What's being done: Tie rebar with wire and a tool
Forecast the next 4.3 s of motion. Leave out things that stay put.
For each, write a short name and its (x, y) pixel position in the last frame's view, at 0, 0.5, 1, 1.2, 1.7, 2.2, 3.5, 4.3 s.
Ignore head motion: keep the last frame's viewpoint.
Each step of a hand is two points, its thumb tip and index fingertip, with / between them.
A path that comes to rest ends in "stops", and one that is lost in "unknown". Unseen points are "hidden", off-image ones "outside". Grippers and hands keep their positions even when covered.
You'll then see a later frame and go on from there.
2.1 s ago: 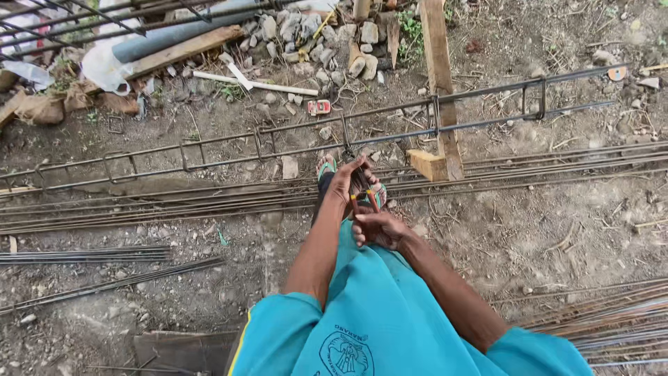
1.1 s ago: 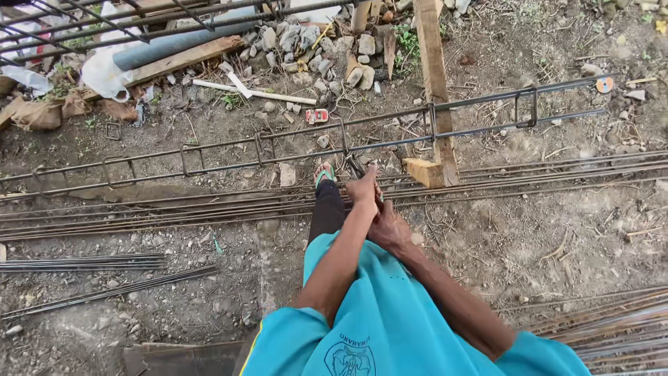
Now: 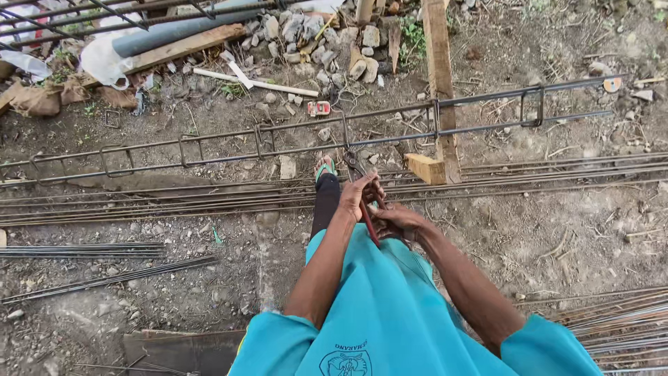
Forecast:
red-handled pincers: (367, 198) (375, 200) (375, 196) (371, 200) (374, 197) (376, 189) (390, 202) (448, 157)
left hand: (378, 171)/(380, 181) (376, 169)/(375, 180) (372, 171)/(369, 174) (362, 176)/(368, 175) (378, 169)/(375, 174) (384, 165)/(384, 178) (370, 166)/(384, 161) (343, 154)/(352, 154)
right hand: (367, 210)/(375, 220) (371, 206)/(372, 222) (376, 202)/(372, 214) (377, 203)/(372, 217) (383, 196)/(368, 211) (381, 222)/(392, 211) (382, 198)/(380, 218) (440, 145)/(424, 142)

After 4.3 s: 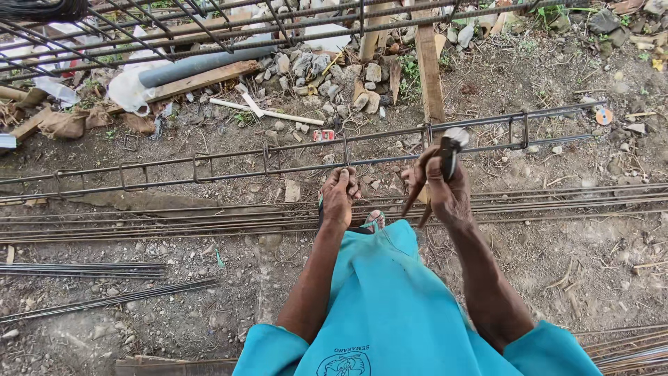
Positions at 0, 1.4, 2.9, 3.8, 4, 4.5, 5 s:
red-handled pincers: (438, 167) (393, 198) (364, 145) (354, 145) (358, 147) (368, 170) (366, 163)
thin tie wire: (348, 172) (331, 125) (343, 127) (347, 132) (346, 130) (342, 134) (343, 138)
left hand: (346, 169)/(354, 170) (334, 145)/(336, 126) (343, 139)/(349, 138) (352, 132)/(351, 138) (350, 127)/(351, 132) (344, 133)/(347, 129) (344, 143)/(349, 139)
right hand: (431, 156)/(418, 155) (385, 200)/(385, 192) (356, 147)/(360, 144) (350, 149)/(351, 149) (352, 150)/(354, 152) (356, 155)/(355, 159) (352, 140)/(353, 146)

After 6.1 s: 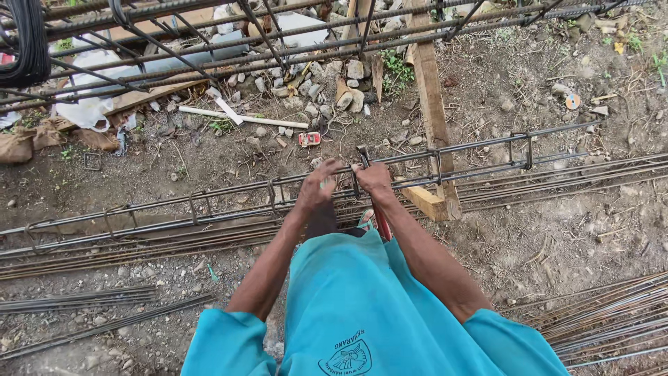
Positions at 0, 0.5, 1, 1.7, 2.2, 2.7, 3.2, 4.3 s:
red-handled pincers: (373, 188) (372, 182) (369, 176) (370, 177) (368, 176) (389, 172) (363, 148) (384, 100)
left hand: (332, 183)/(342, 164) (350, 178)/(351, 170) (351, 173)/(347, 176) (345, 162)/(346, 165) (343, 156)/(341, 161) (354, 175)/(353, 165) (356, 169)/(353, 167) (356, 162)/(352, 162)
right hand: (358, 172)/(360, 176) (357, 170)/(358, 172) (356, 169)/(358, 170) (354, 170)/(357, 174) (352, 172)/(355, 174) (367, 174)/(375, 174) (362, 156)/(353, 145) (379, 96)/(366, 99)

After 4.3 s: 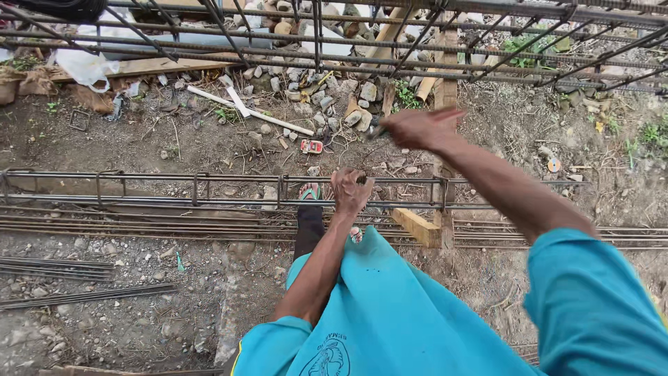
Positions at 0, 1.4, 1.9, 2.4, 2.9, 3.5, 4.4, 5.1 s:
red-handled pincers: (407, 124) (607, 171) (443, 243) (430, 161) (411, 146) (420, 157) (419, 153) (416, 148)
thin tie wire: (364, 173) (366, 160) (356, 141) (362, 146) (364, 153) hidden hidden hidden
left hand: (368, 176)/(364, 175) (365, 162)/(368, 164) (355, 119)/(358, 125) (363, 158)/(364, 165) (363, 157)/(366, 162) (405, 163)/(397, 154) (406, 176)/(407, 157) (411, 174)/(408, 168)
right hand: (404, 120)/(390, 119) (591, 199)/(568, 173) (456, 251)/(445, 237) (436, 175)/(423, 171) (422, 161)/(396, 156) (405, 172)/(401, 160) (423, 157)/(419, 148) (426, 140)/(412, 132)

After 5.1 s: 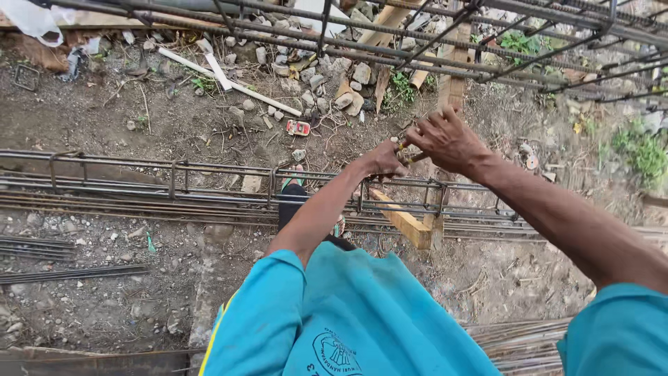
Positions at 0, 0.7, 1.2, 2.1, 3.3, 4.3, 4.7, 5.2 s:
red-handled pincers: (417, 149) (409, 143) (408, 152) (421, 159) (413, 148) (406, 148) (402, 146) (425, 152)
left hand: (408, 174)/(405, 167) (359, 171)/(359, 176) (357, 184)/(355, 175) (413, 180)/(408, 163) (409, 169)/(404, 151) (400, 162)/(402, 148) (403, 174)/(398, 148) (412, 173)/(412, 142)
right hand: (431, 144)/(418, 134) (431, 137)/(418, 128) (432, 147)/(428, 139) (441, 162)/(438, 158) (434, 148)/(429, 143) (443, 138)/(414, 132) (432, 134)/(428, 133) (418, 153)/(420, 138)

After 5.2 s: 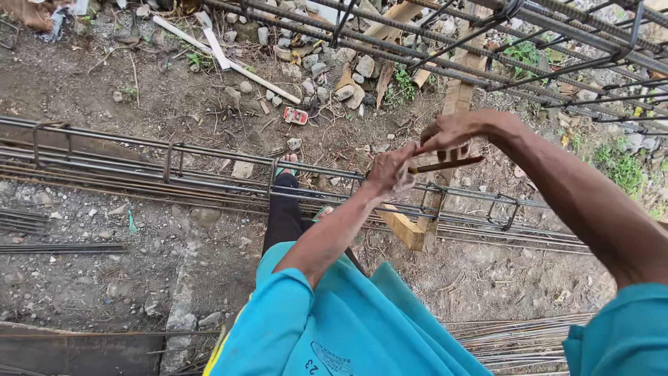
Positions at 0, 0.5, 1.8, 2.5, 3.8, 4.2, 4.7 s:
red-handled pincers: (428, 159) (418, 156) (407, 204) (428, 169) (426, 166) (432, 177) (404, 216)
left hand: (412, 178)/(415, 147) (405, 177)/(420, 150) (392, 212)/(408, 192) (413, 176)/(422, 154) (421, 168)/(420, 165) (426, 164)/(418, 174) (403, 231)/(390, 221)
right hand: (423, 159)/(424, 143) (437, 157)/(447, 149) (420, 218)/(433, 207) (435, 183)/(443, 171) (443, 174)/(439, 160) (456, 180)/(446, 166) (418, 221)/(416, 211)

